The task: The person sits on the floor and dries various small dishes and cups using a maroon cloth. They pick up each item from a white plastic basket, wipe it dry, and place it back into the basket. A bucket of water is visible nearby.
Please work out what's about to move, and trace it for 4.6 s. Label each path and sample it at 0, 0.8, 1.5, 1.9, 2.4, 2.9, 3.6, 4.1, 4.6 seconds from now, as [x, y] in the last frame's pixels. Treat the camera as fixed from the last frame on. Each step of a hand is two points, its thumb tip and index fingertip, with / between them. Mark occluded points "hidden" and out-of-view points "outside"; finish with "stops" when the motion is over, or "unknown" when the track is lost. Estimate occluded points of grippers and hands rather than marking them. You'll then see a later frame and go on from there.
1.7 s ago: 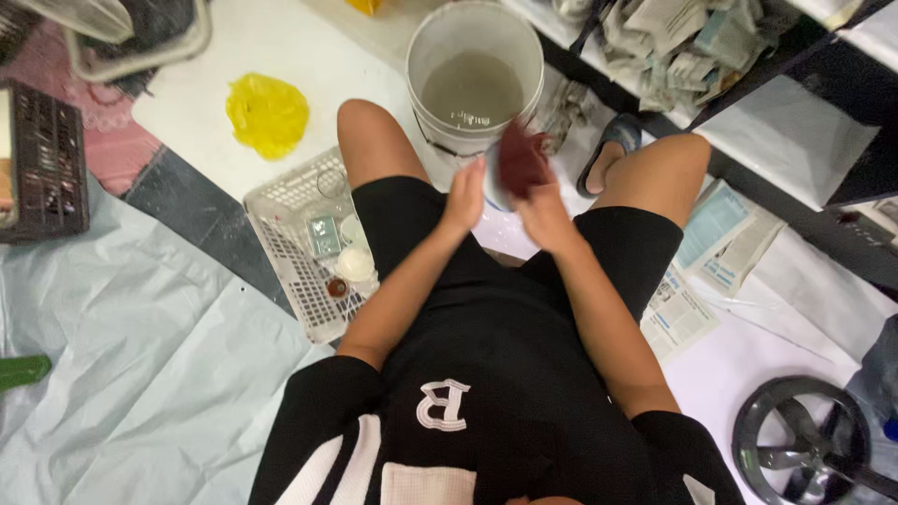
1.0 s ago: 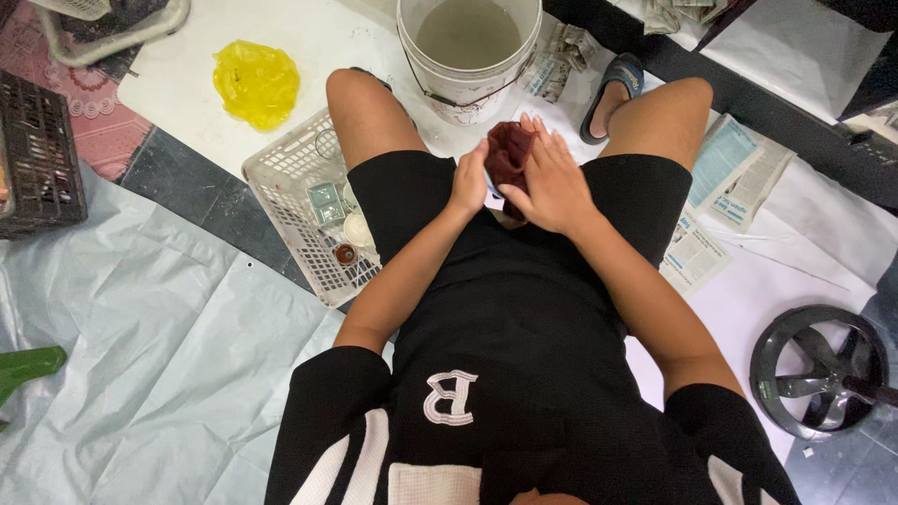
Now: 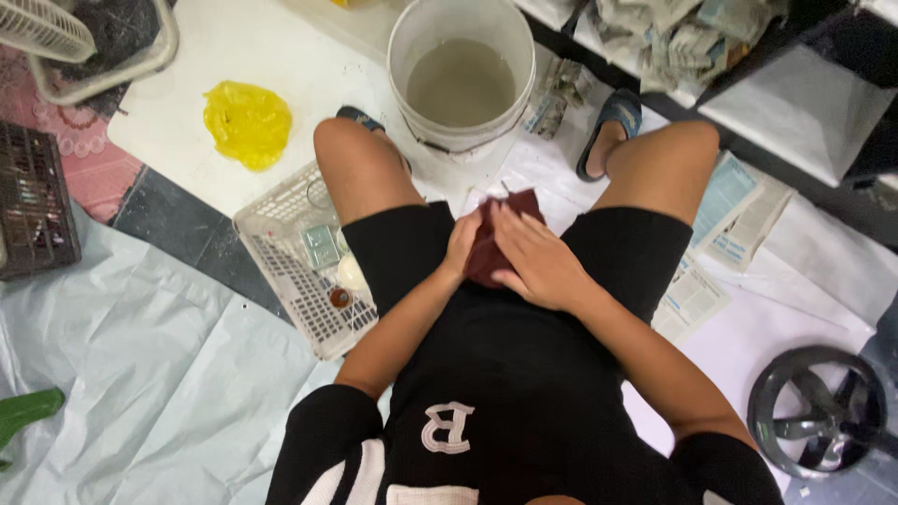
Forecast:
maroon cloth: [498, 238] [513, 237] [509, 227] [588, 160] [536, 200] [551, 181] [516, 208] [385, 352] [380, 305]
white dish with blue rim: [481, 208] [491, 220] [494, 202] [493, 94] [538, 64] [547, 66] hidden hidden hidden
left hand: [476, 209]/[498, 207] [474, 204]/[495, 206] [469, 195]/[481, 218] [461, 99]/[472, 121] [514, 47]/[509, 67] [526, 48]/[523, 72] [458, 230]/[448, 221] [326, 301]/[324, 295] [359, 333]/[356, 326]
right hand: [496, 277]/[493, 221] [516, 272]/[514, 213] [529, 233]/[511, 222] [622, 158]/[589, 149] [525, 210]/[527, 203] [554, 171]/[521, 184] [534, 206]/[502, 194] [403, 293]/[369, 318] [382, 299]/[362, 310]

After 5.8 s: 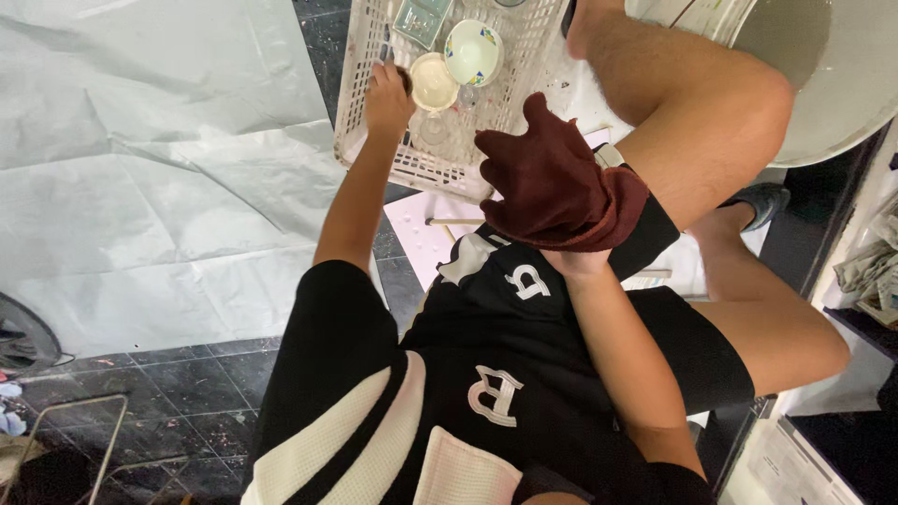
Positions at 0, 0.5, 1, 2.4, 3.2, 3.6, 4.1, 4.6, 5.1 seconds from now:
maroon cloth: [558, 185] [632, 248] [722, 337] [688, 176] [723, 199] [688, 197] [736, 191] [706, 214] [716, 199]
small brown ceramic vase: [401, 80] outside outside [731, 277] [698, 224] [732, 279] [729, 224] [743, 280] [768, 293]
left hand: [406, 88]/[389, 59] [566, 11]/outside outside [709, 225]/[753, 196] [726, 155]/[711, 151] [697, 235]/[763, 222] [733, 136]/[736, 124] [701, 261]/[778, 232] [727, 228]/[793, 187]
right hand: [479, 209]/[491, 169] [629, 246]/[595, 175] [636, 331]/[709, 276] [679, 201]/[699, 163] [675, 207]/[701, 191] [688, 197]/[717, 166] [694, 197]/[714, 184] [737, 226]/[739, 185] [778, 234]/[776, 186]

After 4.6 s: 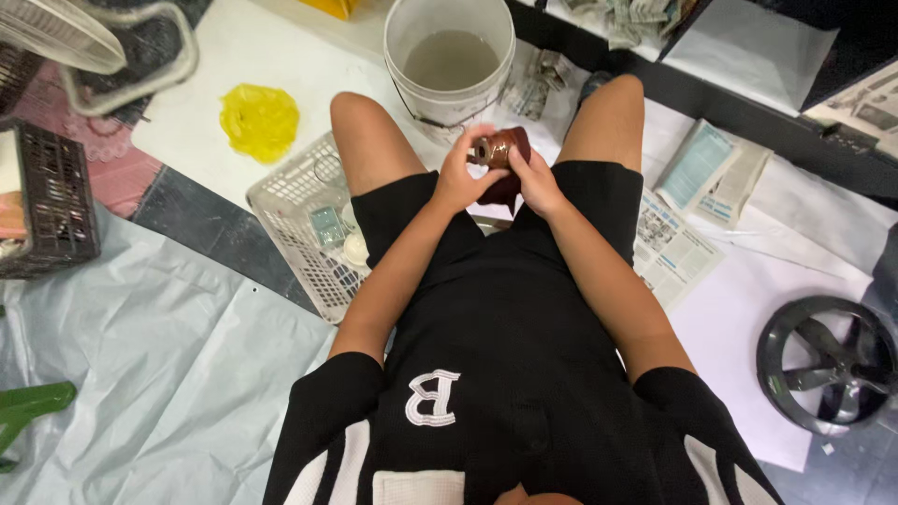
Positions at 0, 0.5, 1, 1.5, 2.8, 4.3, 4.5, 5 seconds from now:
maroon cloth: [508, 164] [505, 157] [450, 188] [463, 186] [485, 173] [508, 163] [509, 162] [514, 173]
small brown ceramic vase: [491, 150] [457, 139] hidden hidden hidden hidden [485, 156] [501, 162]
left hand: [506, 173]/[492, 128] [476, 152]/[460, 118] [475, 173]/[482, 156] [492, 174]/[497, 157] [504, 177]/[503, 150] [497, 150]/[495, 154] [505, 157]/[501, 151] [516, 186]/[507, 134]
right hand: [517, 149]/[499, 143] [537, 128]/[516, 124] [473, 168]/[464, 137] [494, 150]/[490, 136] [520, 148]/[508, 138] [514, 152]/[515, 138] [520, 145]/[519, 137] [535, 140]/[514, 145]

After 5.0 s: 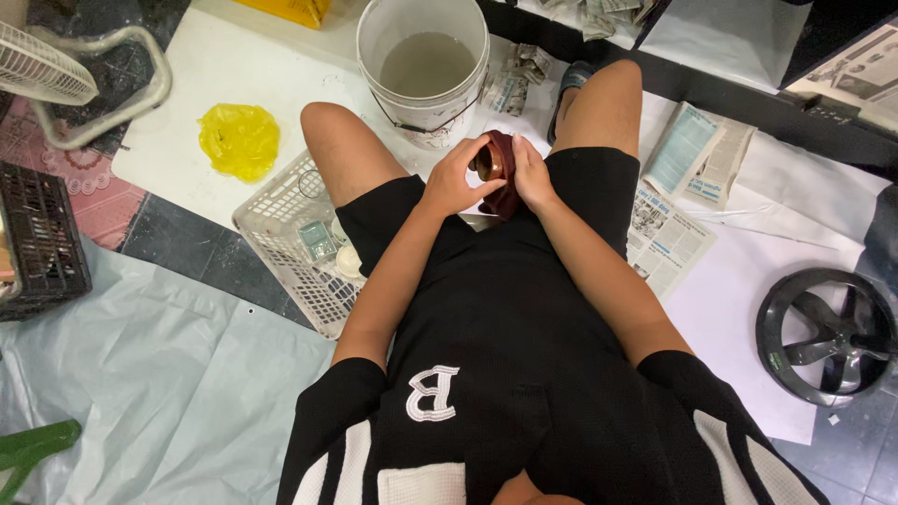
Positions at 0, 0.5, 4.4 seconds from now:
maroon cloth: [501, 173] [498, 163] [518, 163]
left hand: [502, 185]/[489, 134] [481, 151]/[490, 161] outside
right hand: [519, 138]/[500, 145] [507, 149]/[510, 137] [534, 146]/[532, 143]

